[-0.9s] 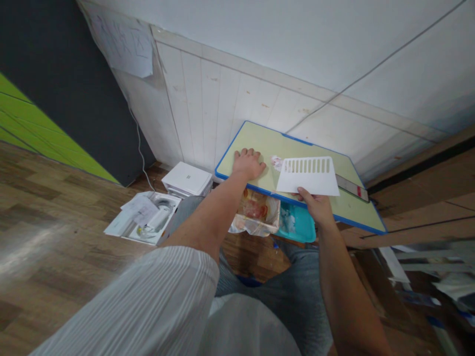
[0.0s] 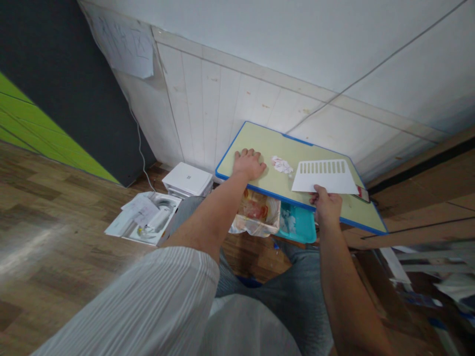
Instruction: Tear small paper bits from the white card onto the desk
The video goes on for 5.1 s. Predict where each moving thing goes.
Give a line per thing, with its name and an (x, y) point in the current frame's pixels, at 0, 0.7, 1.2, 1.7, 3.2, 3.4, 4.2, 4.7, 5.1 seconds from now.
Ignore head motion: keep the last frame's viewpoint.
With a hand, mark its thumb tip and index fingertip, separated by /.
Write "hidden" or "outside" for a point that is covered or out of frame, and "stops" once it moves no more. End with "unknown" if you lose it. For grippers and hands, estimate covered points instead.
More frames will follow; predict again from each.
white slotted plastic card: (324, 177) (331, 175) (325, 174) (327, 172) (314, 178) stops
right hand: (313, 184)/(316, 193) (315, 179)/(313, 187) (310, 179)/(307, 188) (310, 175)/(307, 186) (305, 187)/(308, 200) stops

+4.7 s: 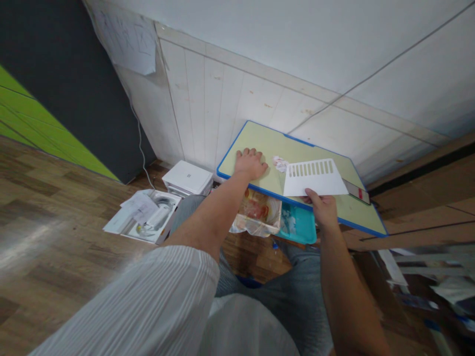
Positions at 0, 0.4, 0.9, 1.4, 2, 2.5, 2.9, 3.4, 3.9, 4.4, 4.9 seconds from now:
white slotted plastic card: (314, 178) (314, 179) (320, 175) (329, 154) (337, 154) (325, 164) (324, 167) (328, 175) (326, 181) (320, 179) (322, 177)
left hand: (266, 163)/(261, 157) (266, 163)/(261, 156) (264, 164)/(260, 158) (261, 165)/(259, 160) (260, 164)/(259, 160) (260, 143)/(259, 145) (266, 141)/(267, 139) (266, 145)/(268, 143) (262, 143)/(264, 143) (258, 149)/(259, 146) (257, 149)/(257, 147)
right hand: (305, 188)/(306, 198) (304, 187)/(305, 199) (311, 181)/(314, 186) (315, 161)/(315, 166) (316, 163)/(315, 174) (306, 174)/(303, 181) (304, 175)/(299, 183) (306, 182)/(305, 195) (308, 189)/(306, 198) (313, 189)/(312, 192) (310, 186)/(307, 191)

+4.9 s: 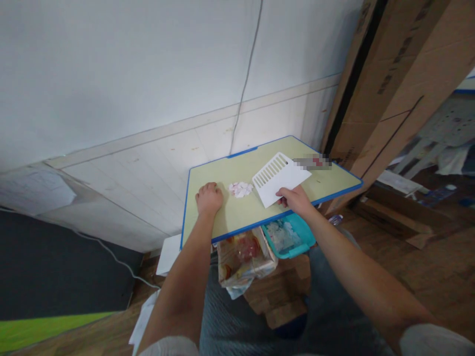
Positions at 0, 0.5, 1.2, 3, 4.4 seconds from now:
white slotted plastic card: (280, 178) (281, 173) (262, 173) (279, 174) (283, 181)
right hand: (276, 193)/(278, 197) (271, 188)/(275, 195) (254, 192)/(261, 201) (273, 190)/(282, 198) (283, 195)/(290, 197)

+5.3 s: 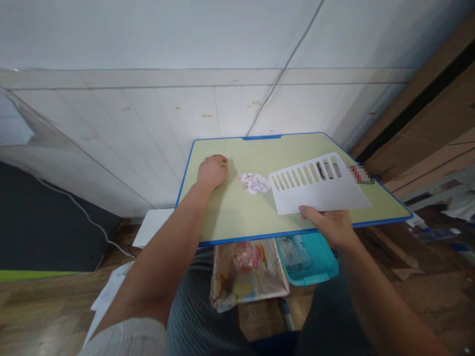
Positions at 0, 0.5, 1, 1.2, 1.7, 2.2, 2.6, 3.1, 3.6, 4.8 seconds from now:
white slotted plastic card: (317, 186) (303, 163) (289, 174) (293, 170) (290, 171) (306, 175) (305, 180) (300, 176) (297, 186) (299, 168)
right hand: (297, 206)/(310, 215) (283, 184)/(289, 200) (273, 192)/(282, 208) (275, 191)/(284, 210) (275, 192)/(286, 211) (300, 192)/(309, 197) (303, 195)/(312, 190) (293, 195)/(299, 195) (298, 199)/(301, 194) (284, 188)/(290, 196)

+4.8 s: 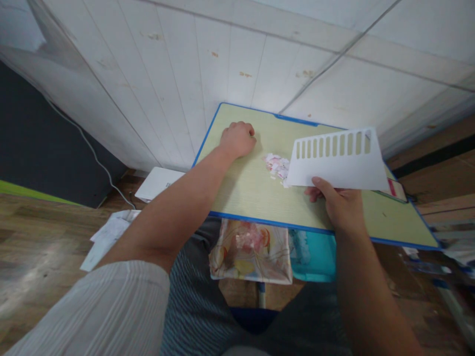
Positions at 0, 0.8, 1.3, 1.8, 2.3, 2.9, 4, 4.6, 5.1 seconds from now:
white slotted plastic card: (337, 161) (349, 165) (342, 165) (313, 175) (317, 173) (318, 172) (338, 166) (337, 162) (330, 167)
right hand: (310, 179)/(313, 190) (325, 178)/(329, 184) (319, 182)/(321, 195) (296, 197)/(303, 209) (301, 193)/(306, 206) (301, 197)/(306, 207) (318, 183)/(325, 187) (311, 180)/(318, 189) (307, 184)/(316, 194)

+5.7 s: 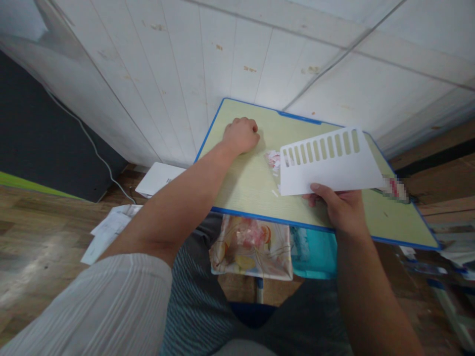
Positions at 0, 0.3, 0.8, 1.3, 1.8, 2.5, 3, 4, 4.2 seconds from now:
white slotted plastic card: (329, 164) (322, 170) (316, 175) (314, 174) (335, 161) (342, 173) (333, 178) (350, 180) (352, 185)
right hand: (306, 182)/(316, 193) (304, 189)/(314, 200) (300, 196)/(310, 203) (299, 198)/(306, 205) (311, 179)/(317, 187) (334, 187)/(345, 186) (331, 189)/(345, 188) (329, 194)/(339, 202) (343, 200)/(349, 194)

